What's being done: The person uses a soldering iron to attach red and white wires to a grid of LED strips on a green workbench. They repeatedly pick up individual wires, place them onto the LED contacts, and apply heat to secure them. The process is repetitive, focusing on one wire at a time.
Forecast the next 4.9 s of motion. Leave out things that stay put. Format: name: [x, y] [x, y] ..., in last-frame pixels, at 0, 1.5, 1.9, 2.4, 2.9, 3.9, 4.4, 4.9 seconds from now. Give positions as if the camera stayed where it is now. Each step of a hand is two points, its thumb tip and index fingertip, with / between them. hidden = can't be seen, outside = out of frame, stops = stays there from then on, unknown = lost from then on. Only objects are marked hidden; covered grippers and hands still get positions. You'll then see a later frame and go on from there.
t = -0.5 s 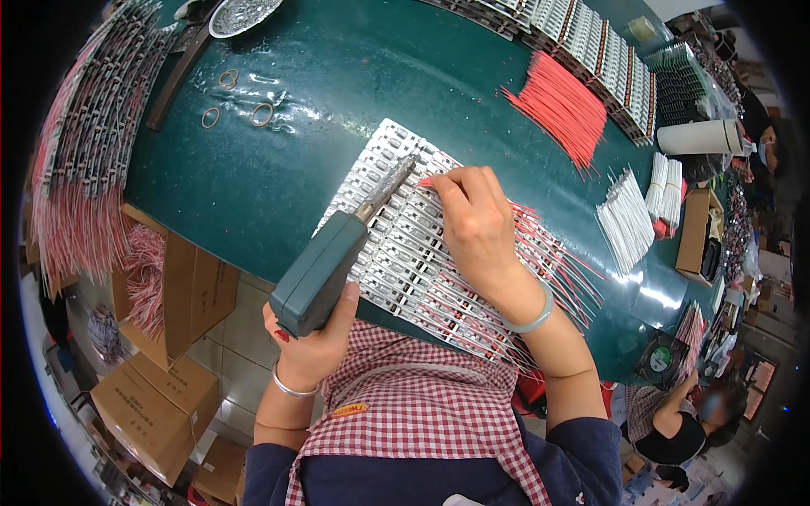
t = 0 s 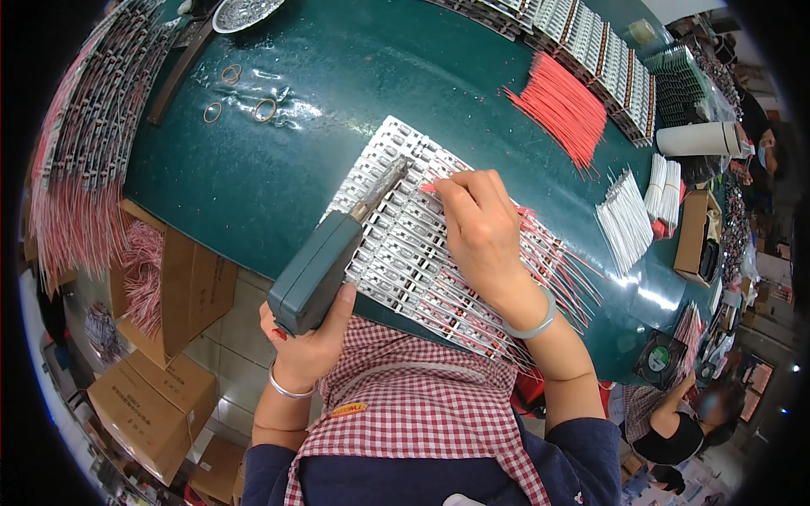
dark green soldering gun: [324, 261] [322, 270] [328, 273] [337, 276] [315, 281] [330, 288] [308, 296] [314, 298]
small bunch of red wires: [429, 188] [418, 191] [420, 200] [415, 203] [416, 201] [409, 213] [410, 212] [403, 222]
left hand: [348, 285]/[334, 269] [346, 293]/[333, 276] [346, 298]/[333, 283] [351, 301]/[338, 286] [340, 306]/[324, 286] [344, 315]/[334, 299] [332, 317]/[323, 302] [334, 321]/[321, 304]
right hand: [452, 203]/[443, 185] [444, 206]/[433, 187] [444, 215]/[433, 197] [439, 217]/[429, 198] [438, 216]/[430, 199] [434, 227]/[424, 208] [433, 228]/[424, 210] [428, 240]/[417, 221]

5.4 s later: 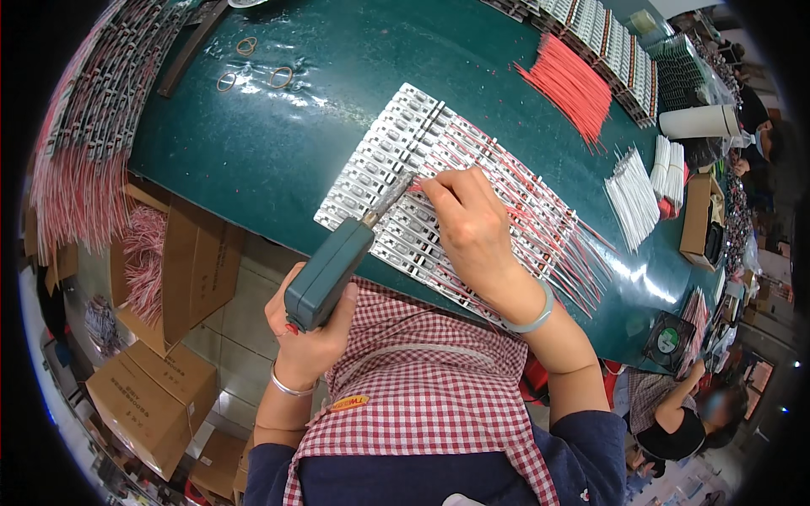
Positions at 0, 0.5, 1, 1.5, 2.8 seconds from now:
dark green soldering gun: [335, 263] [319, 271] [324, 275] [334, 275] [327, 284]
small bunch of red wires: [416, 187] [415, 187] [411, 196] [412, 196] [407, 203]
left hand: [348, 289]/[339, 274] [343, 295]/[331, 278] [342, 299]/[330, 281] [346, 300]/[338, 288] [342, 308]/[331, 296]
right hand: [440, 205]/[431, 184] [440, 205]/[432, 183] [437, 215]/[426, 193] [434, 214]/[426, 193] [431, 219]/[417, 202]

